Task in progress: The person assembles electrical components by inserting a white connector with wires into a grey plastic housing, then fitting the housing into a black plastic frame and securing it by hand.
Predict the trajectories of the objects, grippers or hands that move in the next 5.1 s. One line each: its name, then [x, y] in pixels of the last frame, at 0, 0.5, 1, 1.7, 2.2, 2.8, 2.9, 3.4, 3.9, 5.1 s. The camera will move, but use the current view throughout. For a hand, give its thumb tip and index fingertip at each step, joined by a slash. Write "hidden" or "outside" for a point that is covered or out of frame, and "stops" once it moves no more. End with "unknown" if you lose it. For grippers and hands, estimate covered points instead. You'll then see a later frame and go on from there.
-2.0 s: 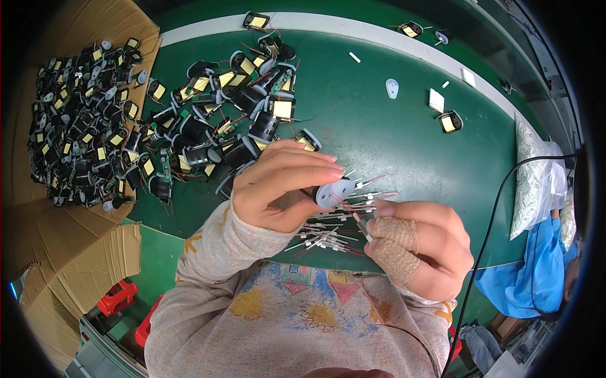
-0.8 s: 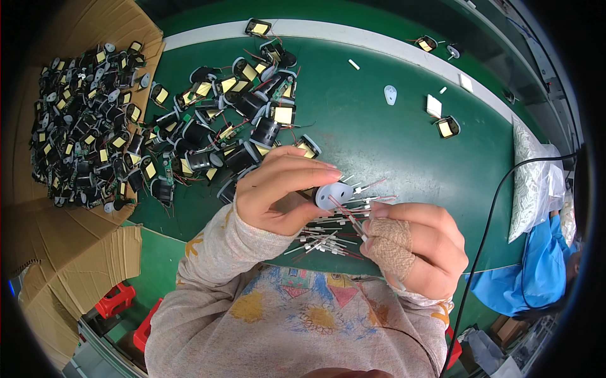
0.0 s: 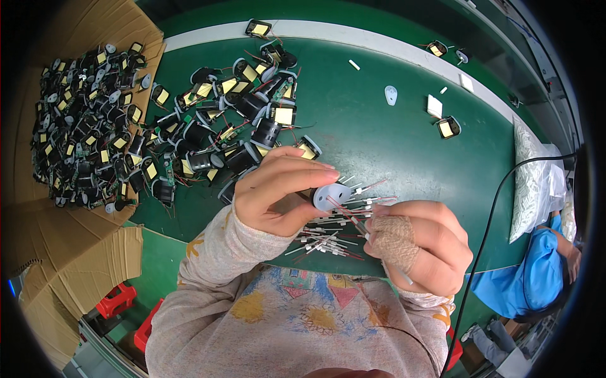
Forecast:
black frame with grey cap: [326, 197] [325, 197] [324, 196] [323, 197] [321, 201] [326, 206] [328, 203] [342, 168] [326, 2] [336, 4]
white connector with red wires: [362, 229] [360, 229] [361, 227] [357, 224] [355, 202] [352, 208] [355, 207] [380, 167] [339, 1] hidden
left hand: [325, 205]/[333, 175] [325, 203]/[332, 176] [325, 205]/[330, 173] [323, 205]/[330, 176] [331, 216]/[315, 197] [333, 219]/[326, 203] [336, 216]/[329, 200] [358, 175]/[350, 163] [331, 9]/[322, 2] [328, 162]/[337, 124]
right hand: [372, 273]/[373, 240] [364, 248]/[375, 239] [370, 279]/[374, 236] [369, 270]/[371, 234] [365, 209]/[369, 194] [370, 221]/[360, 202] [367, 214]/[360, 200] [373, 173]/[376, 166] [426, 154]/[428, 125] [410, 180]/[413, 155]

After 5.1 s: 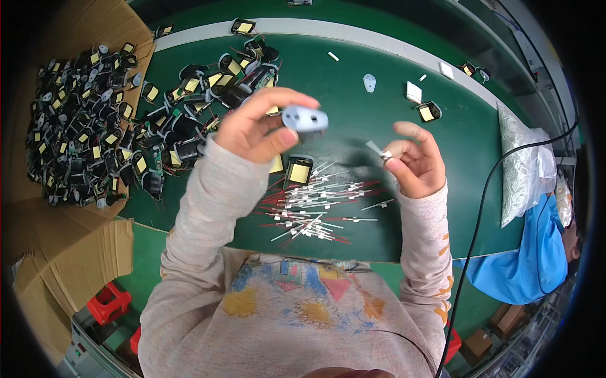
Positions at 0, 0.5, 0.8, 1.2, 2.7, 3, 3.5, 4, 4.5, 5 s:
black frame with grey cap: [303, 120] [332, 189] [337, 199] [327, 204] [319, 184] stops
white connector with red wires: [384, 155] [377, 154] [372, 171] [365, 178] [353, 190] [350, 196] [349, 203] [346, 195] [349, 193] [353, 186]
left hand: [304, 136]/[312, 102] [322, 212]/[340, 188] [326, 216]/[342, 197] [312, 221]/[329, 199] [326, 207]/[323, 169] stops
right hand: [390, 159]/[392, 134] [367, 174]/[369, 144] [358, 184]/[361, 173] [345, 193]/[349, 178] [362, 225]/[372, 206] [368, 248]/[363, 224] [367, 253]/[363, 237] [366, 251]/[360, 225] [362, 243]/[361, 219] [355, 220]/[360, 201]

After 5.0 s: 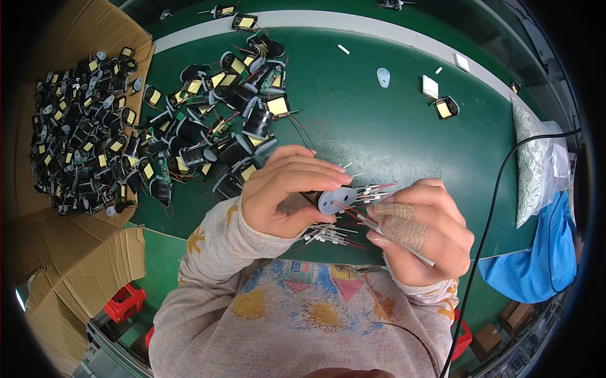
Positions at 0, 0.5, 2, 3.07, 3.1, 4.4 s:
black frame with grey cap: [330, 200] [331, 207] [337, 160] [330, 4] stops
white connector with red wires: [369, 223] [351, 216] [374, 156] [348, 2] stops
black frame with grey cap: hidden hidden hidden [308, 152] [307, 144] [330, 194]
left hand: [339, 220]/[335, 183] [340, 222]/[337, 188] [346, 163]/[340, 147] [313, 175]/[313, 150] [312, 171]/[311, 144] [328, 212]/[347, 193]
right hand: [370, 236]/[377, 220] [355, 224]/[363, 213] [377, 157]/[376, 141] [358, 165]/[357, 162] [362, 164]/[361, 161] [404, 179]/[406, 171]

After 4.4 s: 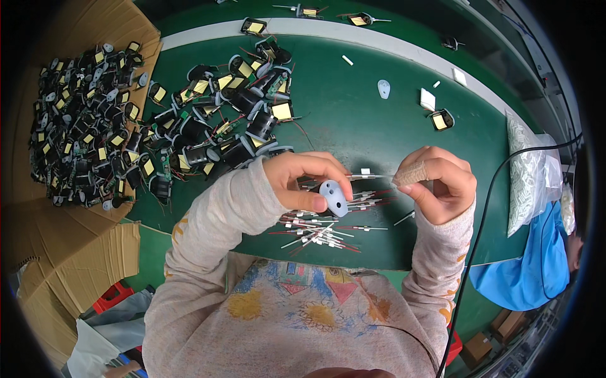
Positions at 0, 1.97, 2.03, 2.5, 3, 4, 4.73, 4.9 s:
white connector with red wires: [365, 174] [368, 218] [366, 220] [359, 217] [354, 213] [361, 207] [347, 203] [348, 196]
left hand: [329, 213]/[346, 197] [338, 213]/[343, 175] [337, 212]/[342, 175] [333, 201]/[341, 173] [331, 200]/[339, 169] [330, 202]/[336, 164] [335, 224]/[328, 180] [334, 222]/[317, 194]
right hand: [401, 186]/[403, 177] [366, 237]/[381, 218] [365, 242]/[377, 220] [362, 232]/[375, 223] [366, 250]/[370, 218] [358, 223]/[382, 216] [358, 215]/[359, 199] [367, 215]/[366, 193]

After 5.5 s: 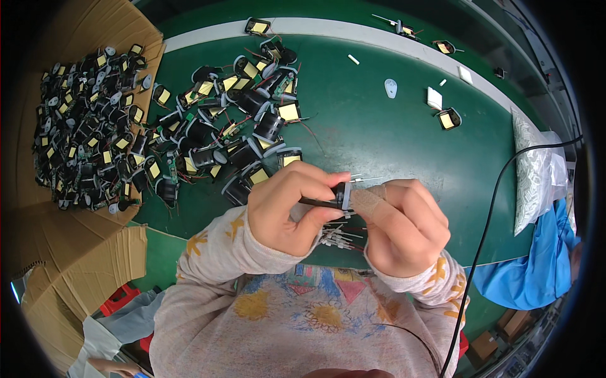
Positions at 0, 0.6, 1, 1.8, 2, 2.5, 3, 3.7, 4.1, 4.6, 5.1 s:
black frame with grey cap: [331, 198] [332, 184] [355, 105] outside outside outside outside [342, 2] [354, 1] [368, 3] [368, 3]
white connector with red wires: [354, 198] [364, 176] [384, 101] outside outside outside outside [357, 0] outside [382, 2] [382, 2]
black frame with grey cap: hidden hidden hidden hidden [290, 84] [299, 112] [382, 158] [409, 165] [412, 164] [407, 156] [373, 175]
left hand: [340, 209]/[327, 194] [340, 184]/[331, 171] [364, 113]/[358, 103] [285, 86]/[278, 68] [286, 93]/[286, 74] [319, 146]/[302, 86] [377, 89]/[398, 41] [327, 13]/[339, 6] [333, 13]/[346, 7] outside [372, 195]/[382, 154]
right hand: [373, 215]/[356, 191] [365, 172]/[363, 162] [405, 121]/[405, 86] [342, 185]/[341, 172] [343, 181]/[343, 170] [347, 181]/[345, 169] [406, 151]/[382, 137] [429, 165]/[410, 148] [433, 165]/[412, 147] [432, 152]/[403, 136] [393, 180]/[387, 132]

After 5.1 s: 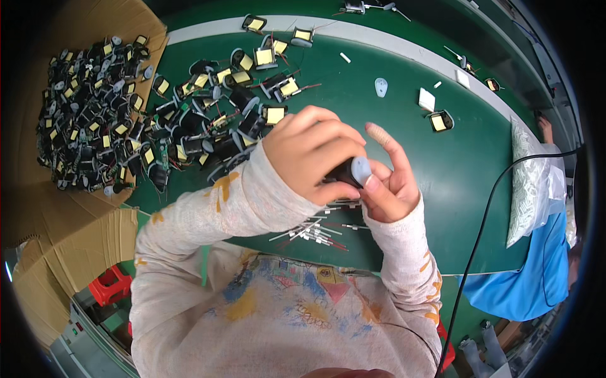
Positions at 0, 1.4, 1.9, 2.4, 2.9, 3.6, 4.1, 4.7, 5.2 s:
black frame with grey cap: [351, 172] [323, 196] [321, 224] [323, 213] [317, 221] [330, 191] [324, 194] [321, 187] [319, 185]
white connector with red wires: hidden [371, 174] [353, 192] [370, 190] [352, 192] [411, 212] [385, 206] [352, 217] [349, 213]
left hand: [349, 192]/[359, 151] [319, 228]/[329, 183] [305, 256]/[333, 213] [315, 250]/[335, 207] [306, 254]/[335, 218] [328, 205]/[332, 167] [327, 206]/[317, 175] [327, 194]/[314, 168] [323, 191]/[312, 168]
right hand: [370, 178]/[370, 131] [365, 178]/[386, 125] [363, 213]/[352, 186] [350, 204]/[378, 152] [343, 198]/[353, 180] [394, 214]/[411, 200] [369, 209]/[392, 198] [342, 225]/[363, 213] [338, 219]/[363, 211]

